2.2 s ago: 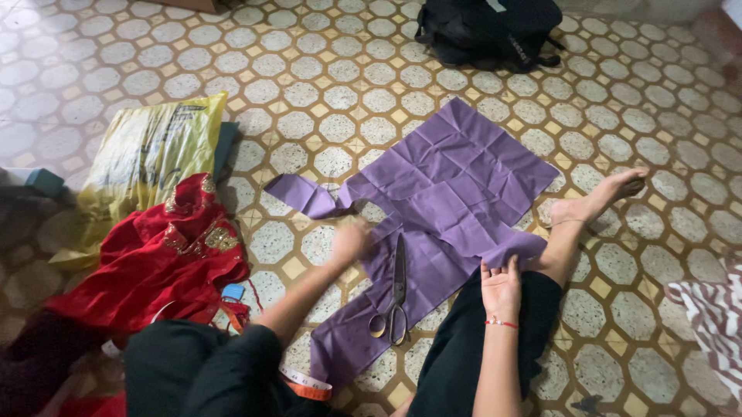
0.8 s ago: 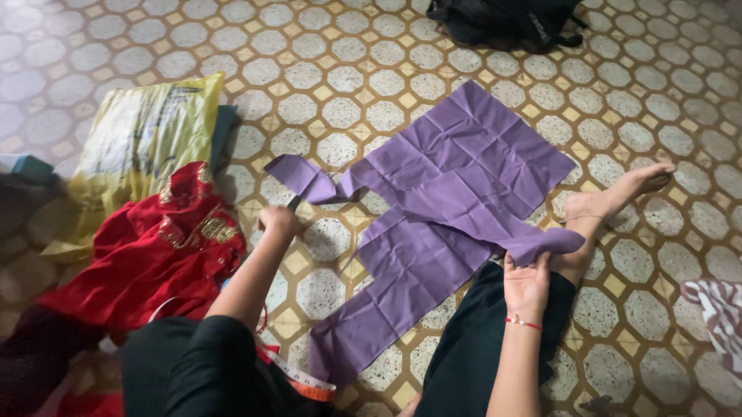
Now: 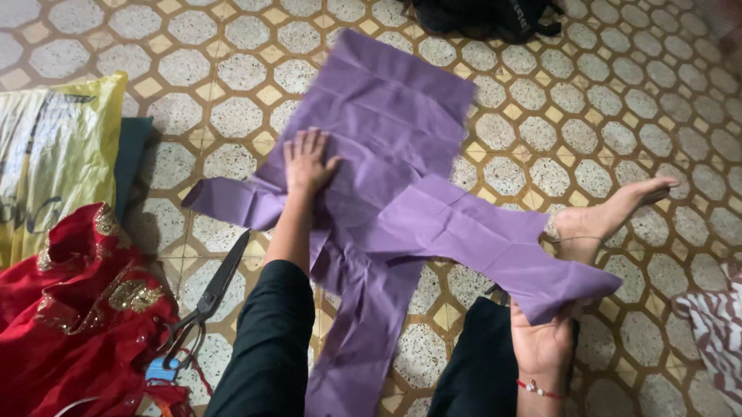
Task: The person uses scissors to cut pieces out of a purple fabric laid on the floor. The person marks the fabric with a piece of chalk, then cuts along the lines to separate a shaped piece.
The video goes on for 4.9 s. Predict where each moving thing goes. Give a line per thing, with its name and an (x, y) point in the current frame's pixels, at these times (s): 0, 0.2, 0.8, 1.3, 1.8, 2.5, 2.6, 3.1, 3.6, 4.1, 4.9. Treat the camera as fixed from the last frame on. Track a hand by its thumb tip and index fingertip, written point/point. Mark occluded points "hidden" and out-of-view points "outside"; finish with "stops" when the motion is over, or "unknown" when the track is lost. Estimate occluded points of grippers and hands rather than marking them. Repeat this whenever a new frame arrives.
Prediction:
large purple fabric sheet: (365, 162) (341, 149) (349, 148) (339, 153) (334, 165) (331, 152) (331, 159) (339, 161) (339, 184) stops
small shaped purple fabric piece: (487, 241) (484, 247) (536, 283) (516, 327) (550, 385) (563, 397) (576, 415) outside outside (556, 304) (352, 307)
left hand: (339, 158)/(323, 130) (312, 150)/(283, 131) (222, 206)/(218, 174) (240, 223)/(230, 200) (296, 295)/(275, 288) (280, 271)/(273, 276) (285, 318)/(273, 318) (426, 389)/(421, 328) (320, 301)/(305, 286) (362, 223)/(362, 219) (284, 232)/(322, 228)
right hand: (572, 308)/(562, 272) (569, 305)/(556, 273) (590, 332)/(570, 324) (593, 329)/(573, 305) (631, 345)/(605, 317) (639, 351)/(612, 319) (642, 345)/(618, 313) (676, 344)/(647, 321) (643, 306)/(620, 278) (701, 258)/(660, 237) (375, 260)/(357, 262)

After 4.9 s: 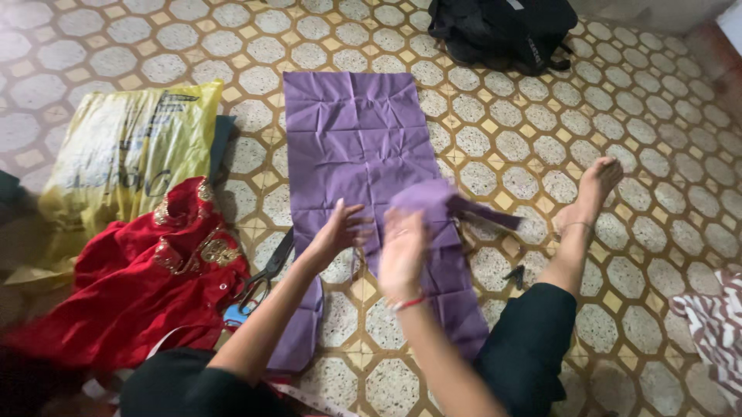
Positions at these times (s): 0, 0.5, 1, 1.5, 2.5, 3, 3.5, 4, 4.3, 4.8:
small shaped purple fabric piece: (435, 199) (362, 183) (357, 176) (391, 198) (404, 278) stops
blue tailor's chalk: (235, 314) (235, 314) (235, 314) (235, 314) hidden hidden (338, 314) (385, 292) (375, 268) (345, 261)
left hand: (339, 203)/(363, 208) (321, 233)/(308, 225) (287, 218)/(285, 218) (287, 208)/(283, 207) (243, 292)/(241, 290) (237, 292)/(230, 292) (341, 329)/(326, 300) (343, 296)/(340, 273) (342, 305)/(336, 271) (344, 301)/(332, 264)
right hand: (421, 213)/(406, 216) (397, 256)/(399, 245) (417, 172)/(450, 161) (467, 186)/(480, 188) (414, 316)/(424, 300) (405, 326)/(413, 310) (389, 309)/(381, 304) (383, 291)/(381, 283) (373, 267)/(377, 260) (350, 263)/(348, 252)

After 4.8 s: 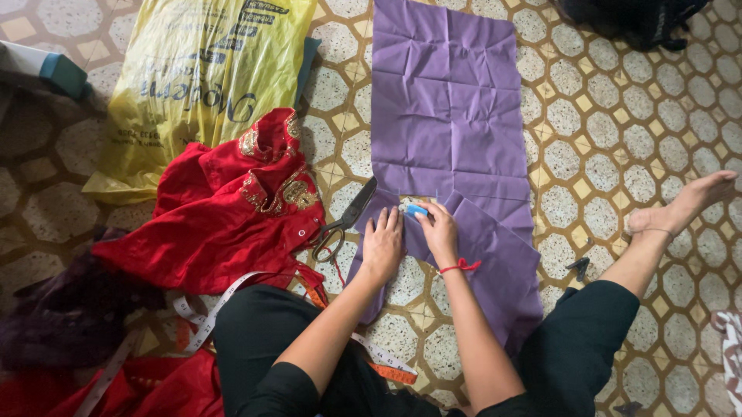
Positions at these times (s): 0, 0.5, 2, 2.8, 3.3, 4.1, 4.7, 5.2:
blue tailor's chalk: (416, 211) (411, 210) (427, 219) (436, 226) (434, 226) (454, 210) (457, 205) (426, 215)
left hand: (403, 249)/(398, 211) (405, 251)/(398, 210) (407, 252)/(399, 209) (417, 254)/(421, 232) (416, 253)/(423, 231) (415, 253)/(424, 233) (414, 255)/(424, 233) (409, 246)/(412, 222)
right hand: (419, 213)/(419, 202) (411, 211)/(411, 202) (431, 221)/(429, 212) (440, 224)/(444, 220) (438, 223)/(443, 220) (457, 207)/(461, 204) (461, 202)/(465, 198) (431, 216)/(436, 212)

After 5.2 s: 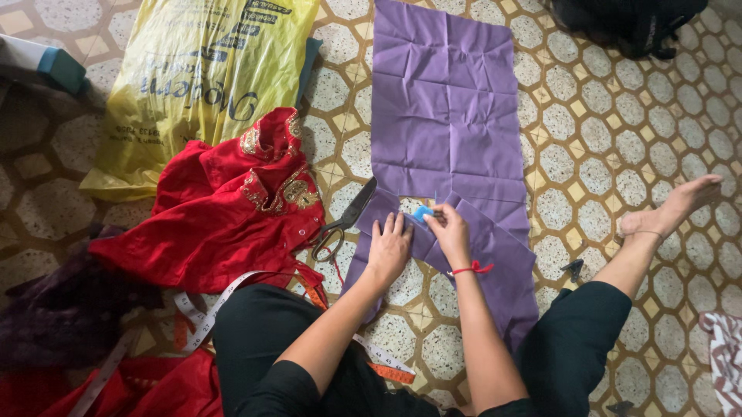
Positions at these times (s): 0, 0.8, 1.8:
blue tailor's chalk: (422, 214) (421, 215) (441, 212)
right hand: (427, 215)/(432, 212) (424, 216)/(423, 208) (443, 214)/(444, 207)

